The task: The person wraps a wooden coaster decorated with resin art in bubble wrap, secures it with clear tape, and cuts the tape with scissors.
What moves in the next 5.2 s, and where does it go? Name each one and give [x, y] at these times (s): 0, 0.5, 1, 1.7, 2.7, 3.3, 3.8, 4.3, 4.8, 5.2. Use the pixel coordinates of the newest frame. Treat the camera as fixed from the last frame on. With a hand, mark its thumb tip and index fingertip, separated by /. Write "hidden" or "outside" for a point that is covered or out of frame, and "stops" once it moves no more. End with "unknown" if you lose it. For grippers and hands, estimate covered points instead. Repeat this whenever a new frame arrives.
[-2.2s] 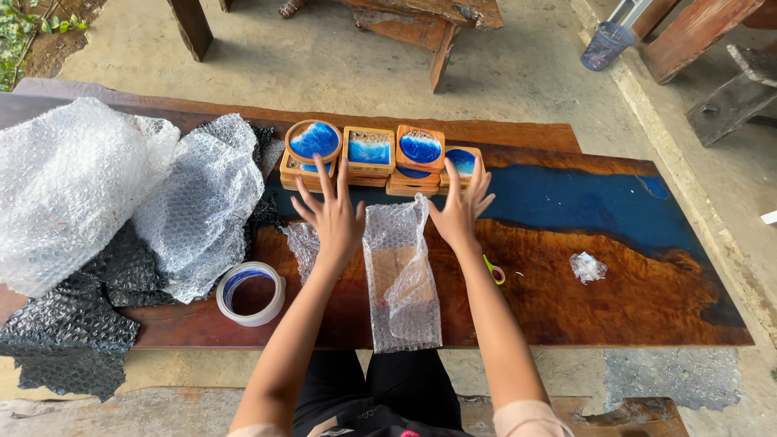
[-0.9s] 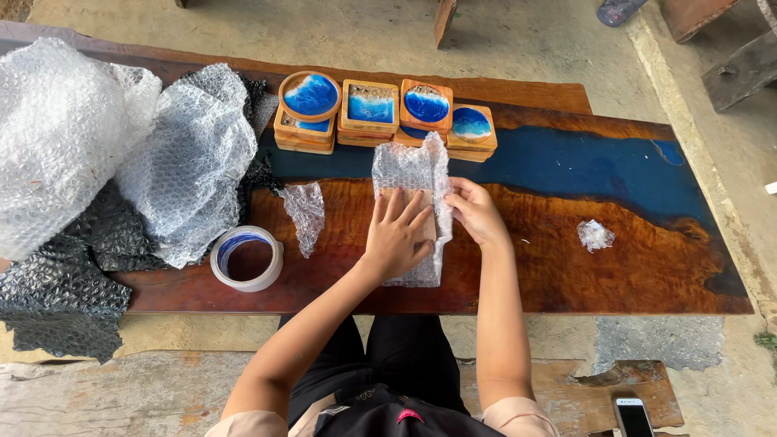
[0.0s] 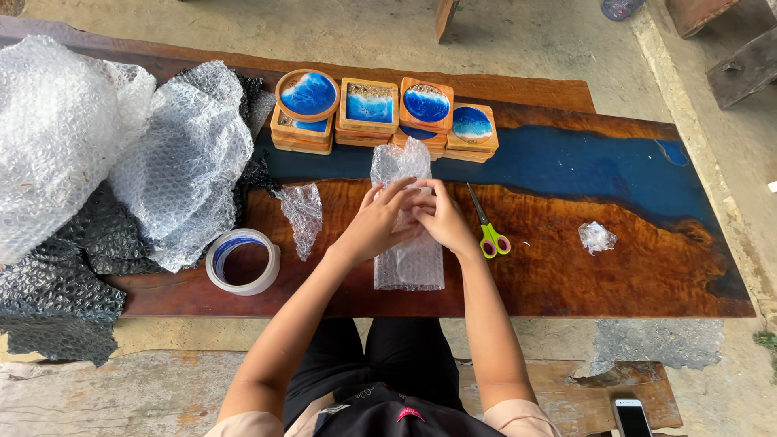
clear bubble wrap sheet: [407, 218] [406, 227] [399, 242] [396, 245] [395, 246] [397, 246] [395, 225] [389, 225] [404, 227] [404, 227]
square wooden coaster: [406, 218] [406, 232] [398, 246] [396, 248] [395, 250] [397, 250] [391, 228] [388, 220] [402, 222] [402, 222]
roll of clear tape: [242, 262] [242, 262] [242, 262] [242, 262] [242, 262] [242, 262] [242, 262] [243, 258] [380, 148] [393, 178]
left hand: [417, 228]/[418, 196] [410, 252]/[410, 205] [393, 271]/[406, 229] [394, 274]/[408, 226] [395, 277]/[401, 225] [395, 276]/[405, 236] [395, 248]/[388, 211] [288, 281]/[271, 249] [393, 183]/[379, 169] [408, 201]/[394, 191]
right hand: [413, 212]/[414, 187] [435, 168]/[436, 161] [436, 173]/[437, 172] [429, 180]/[416, 161] [442, 186]/[428, 178] [405, 185]/[422, 176] [376, 222]/[385, 193] [390, 236]/[387, 213] [456, 159]/[447, 153] [408, 185]/[419, 166]

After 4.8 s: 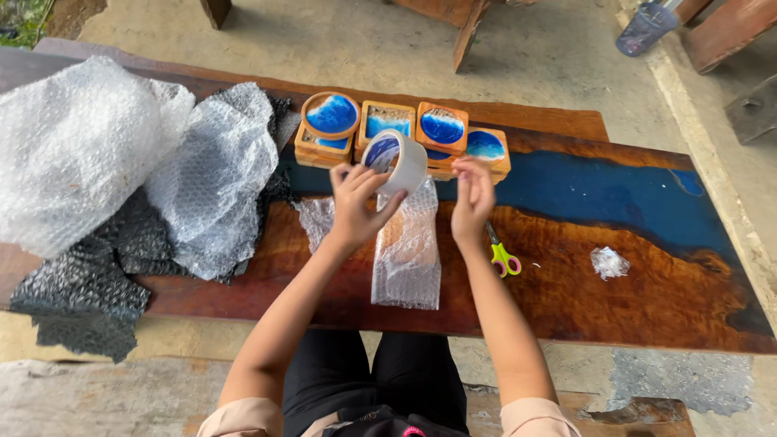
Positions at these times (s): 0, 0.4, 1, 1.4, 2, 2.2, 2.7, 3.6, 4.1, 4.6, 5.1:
roll of clear tape: [393, 163] [405, 191] [401, 194] [407, 197] [426, 197] [427, 199] [384, 223] [409, 273] [417, 249] [422, 239] [420, 238]
left hand: [404, 196]/[391, 182] [418, 214]/[406, 204] [416, 214]/[407, 206] [427, 216]/[409, 210] [421, 228]/[406, 218] [408, 224]/[402, 211] [389, 257]/[387, 248] [391, 230]/[386, 216] [422, 258]/[400, 216] [449, 207]/[446, 198] [440, 193]/[433, 191]
right hand: [465, 174]/[456, 169] [419, 198]/[430, 181] [432, 188]/[431, 191] [453, 179]/[451, 189] [510, 168]/[508, 174] [509, 160]/[505, 170] [454, 153]/[451, 160] [412, 211]/[416, 181] [430, 212]/[443, 184] [439, 195]/[453, 170] [534, 211]/[538, 195]

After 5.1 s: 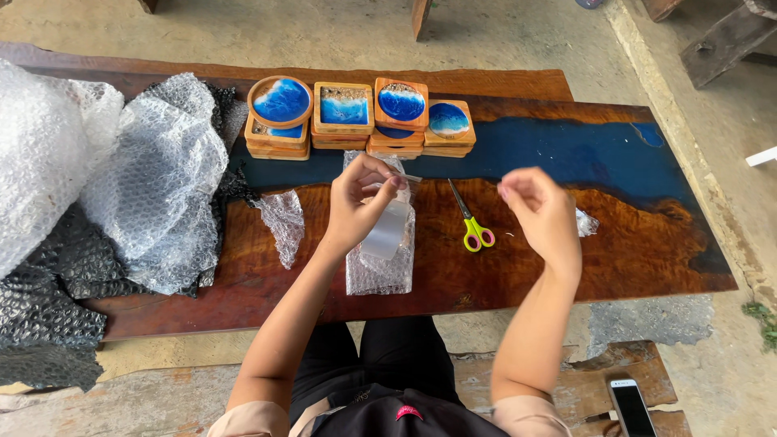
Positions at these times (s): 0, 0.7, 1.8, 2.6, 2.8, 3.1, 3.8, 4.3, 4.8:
yellow-green handled scissors: [471, 223] [469, 204] stops
left hand: [401, 180]/[393, 179] [390, 169]/[386, 169] [405, 173]/[404, 171] [412, 190]/[409, 185] [412, 189]/[423, 180] [414, 190]/[427, 178] [414, 191]/[422, 180] [416, 194]/[432, 180] [420, 190]/[413, 152]
right hand: [499, 188]/[502, 171] [464, 228]/[456, 206] [468, 240]/[471, 201] [470, 237]/[476, 208] [471, 238]/[478, 211] [480, 229]/[477, 213] [493, 220]/[480, 212] [470, 255]/[474, 209] [472, 261]/[471, 203]

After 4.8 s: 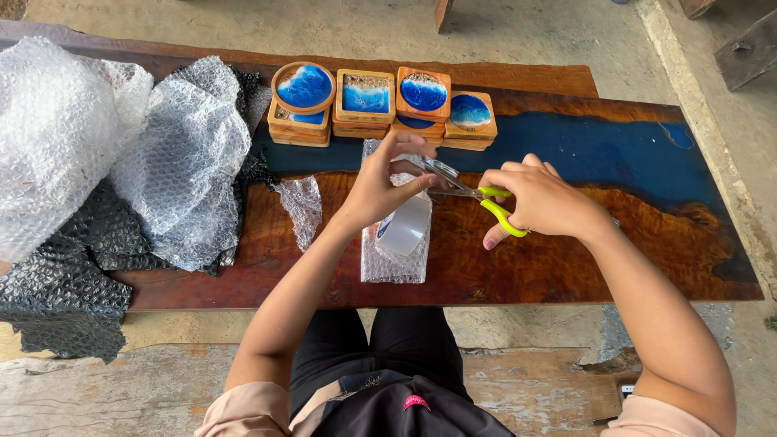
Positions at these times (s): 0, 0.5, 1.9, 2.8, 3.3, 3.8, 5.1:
small scrap of clear tape: hidden hidden hidden [448, 143] [571, 175] [601, 227] hidden
left hand: [435, 182]/[430, 143] [435, 185]/[423, 147] [438, 176]/[449, 147] [437, 175]/[444, 140] [441, 179]/[450, 153] [435, 175]/[438, 149] [422, 181]/[416, 150]
right hand: [484, 256]/[486, 198] [485, 249]/[497, 225] [490, 252]/[490, 182] [449, 139]/[447, 136] [576, 176]/[582, 174] [608, 231]/[631, 238] [485, 227]/[490, 202]

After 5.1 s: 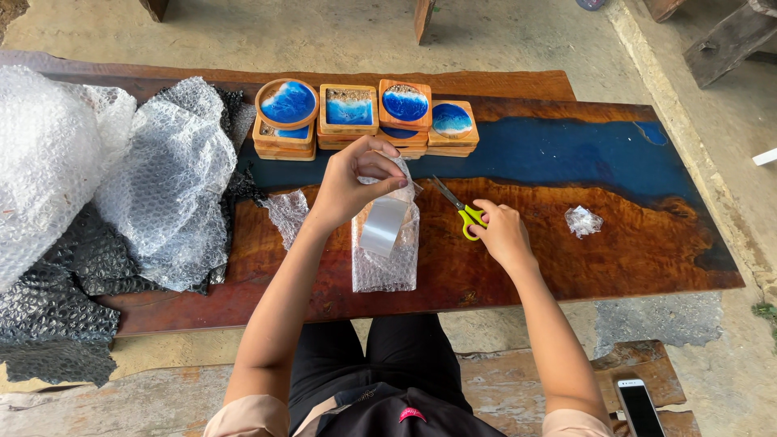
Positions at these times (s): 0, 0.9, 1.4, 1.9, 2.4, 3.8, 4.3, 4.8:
yellow-green handled scissors: [463, 211] [459, 207] [440, 201] [438, 203] [437, 206] [451, 198] [449, 144] [346, 189]
left hand: [406, 186]/[398, 156] [411, 186]/[409, 156] [409, 184]/[407, 157] [400, 196]/[405, 193] [401, 194]/[411, 179] [395, 192]/[408, 169] [392, 190]/[406, 160] [390, 178]/[385, 146]
right hand: [473, 229]/[476, 205] [451, 259]/[459, 210] [442, 242]/[454, 209] [441, 243]/[457, 218] [444, 247]/[463, 224] [455, 241]/[470, 205] [419, 163]/[445, 155] [358, 199]/[373, 178]

